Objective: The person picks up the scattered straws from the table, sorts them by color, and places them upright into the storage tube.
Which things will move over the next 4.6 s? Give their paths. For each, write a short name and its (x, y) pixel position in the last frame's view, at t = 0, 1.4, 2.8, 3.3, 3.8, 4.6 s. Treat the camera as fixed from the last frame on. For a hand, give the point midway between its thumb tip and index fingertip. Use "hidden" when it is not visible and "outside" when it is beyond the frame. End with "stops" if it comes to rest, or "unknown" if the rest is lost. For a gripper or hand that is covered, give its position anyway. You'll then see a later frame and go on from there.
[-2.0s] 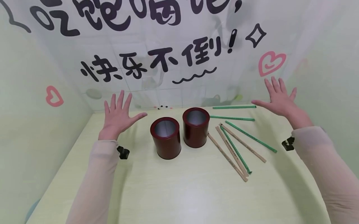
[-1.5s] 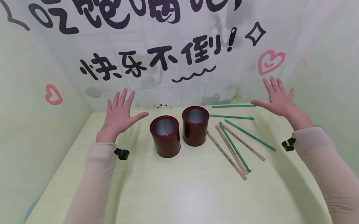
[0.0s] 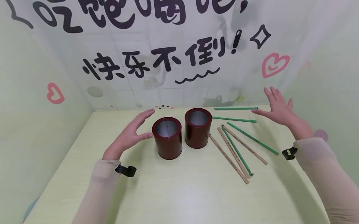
green wrapped straw: (253, 138) (253, 138) (253, 138) (253, 138) (251, 136) (252, 128)
left hand: (150, 122) (159, 128) stops
right hand: (254, 98) (256, 115) (267, 134) (269, 146) (266, 150) (272, 131)

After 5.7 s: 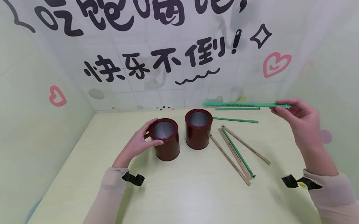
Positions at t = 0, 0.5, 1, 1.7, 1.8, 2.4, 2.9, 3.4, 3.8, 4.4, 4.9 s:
green wrapped straw: (247, 105) (222, 113) (203, 118) (181, 125) (175, 129) stops
right hand: (271, 107) (246, 111) (223, 111) (196, 108) (195, 109) (208, 115) (221, 119) (228, 122) (231, 128) (240, 161) (244, 169)

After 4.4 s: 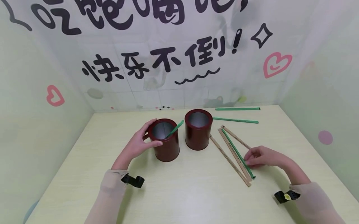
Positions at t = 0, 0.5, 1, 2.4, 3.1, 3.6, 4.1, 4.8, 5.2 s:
green wrapped straw: (238, 153) (238, 153) (236, 149) (244, 115) (212, 106) (189, 113) (181, 122) (172, 134) (172, 134)
right hand: (240, 162) (244, 170) (248, 161) (264, 110) (232, 97) (201, 102) (188, 108) (212, 103) (239, 100)

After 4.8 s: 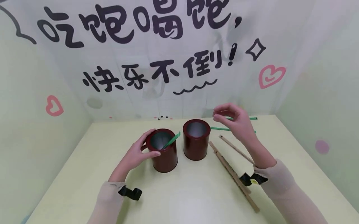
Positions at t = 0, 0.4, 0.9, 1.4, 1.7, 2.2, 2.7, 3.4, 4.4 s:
green wrapped straw: (223, 129) (223, 129) (223, 129) (223, 129) (223, 129) (236, 130) (233, 132) (234, 120) (214, 106)
right hand: (210, 113) (235, 109) (253, 112) (260, 119) (254, 125) (248, 131) (247, 134) (251, 116) (240, 99)

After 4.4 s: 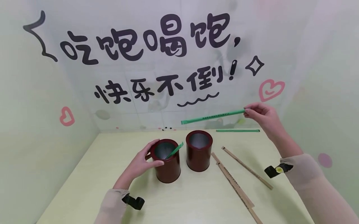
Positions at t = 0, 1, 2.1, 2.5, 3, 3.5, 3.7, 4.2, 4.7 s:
green wrapped straw: (214, 116) (188, 135) (176, 148) stops
green wrapped straw: (238, 131) (238, 131) (238, 131) (238, 131) (238, 131) (238, 131) (238, 131) (237, 131) (237, 138)
right hand: (240, 110) (203, 121) (209, 119) (228, 116) (243, 117) (252, 121) (254, 125) (251, 133) (252, 139)

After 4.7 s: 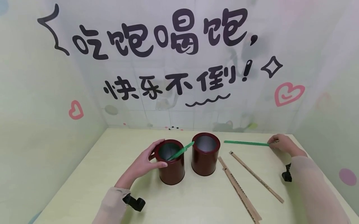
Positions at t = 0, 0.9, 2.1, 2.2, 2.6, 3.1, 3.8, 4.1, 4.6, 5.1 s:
green wrapped straw: (248, 143) (252, 134) (233, 120) (229, 121) (210, 127) (191, 137) (180, 148) (176, 144) stops
left hand: (162, 151) (162, 150) (163, 149) (162, 149) (163, 149) (163, 149) (162, 149) (158, 147) (160, 143) (174, 141)
right hand: (264, 145) (268, 130) (254, 108) (250, 108) (231, 111) (206, 119) (185, 134) (193, 133) (213, 134) (230, 141)

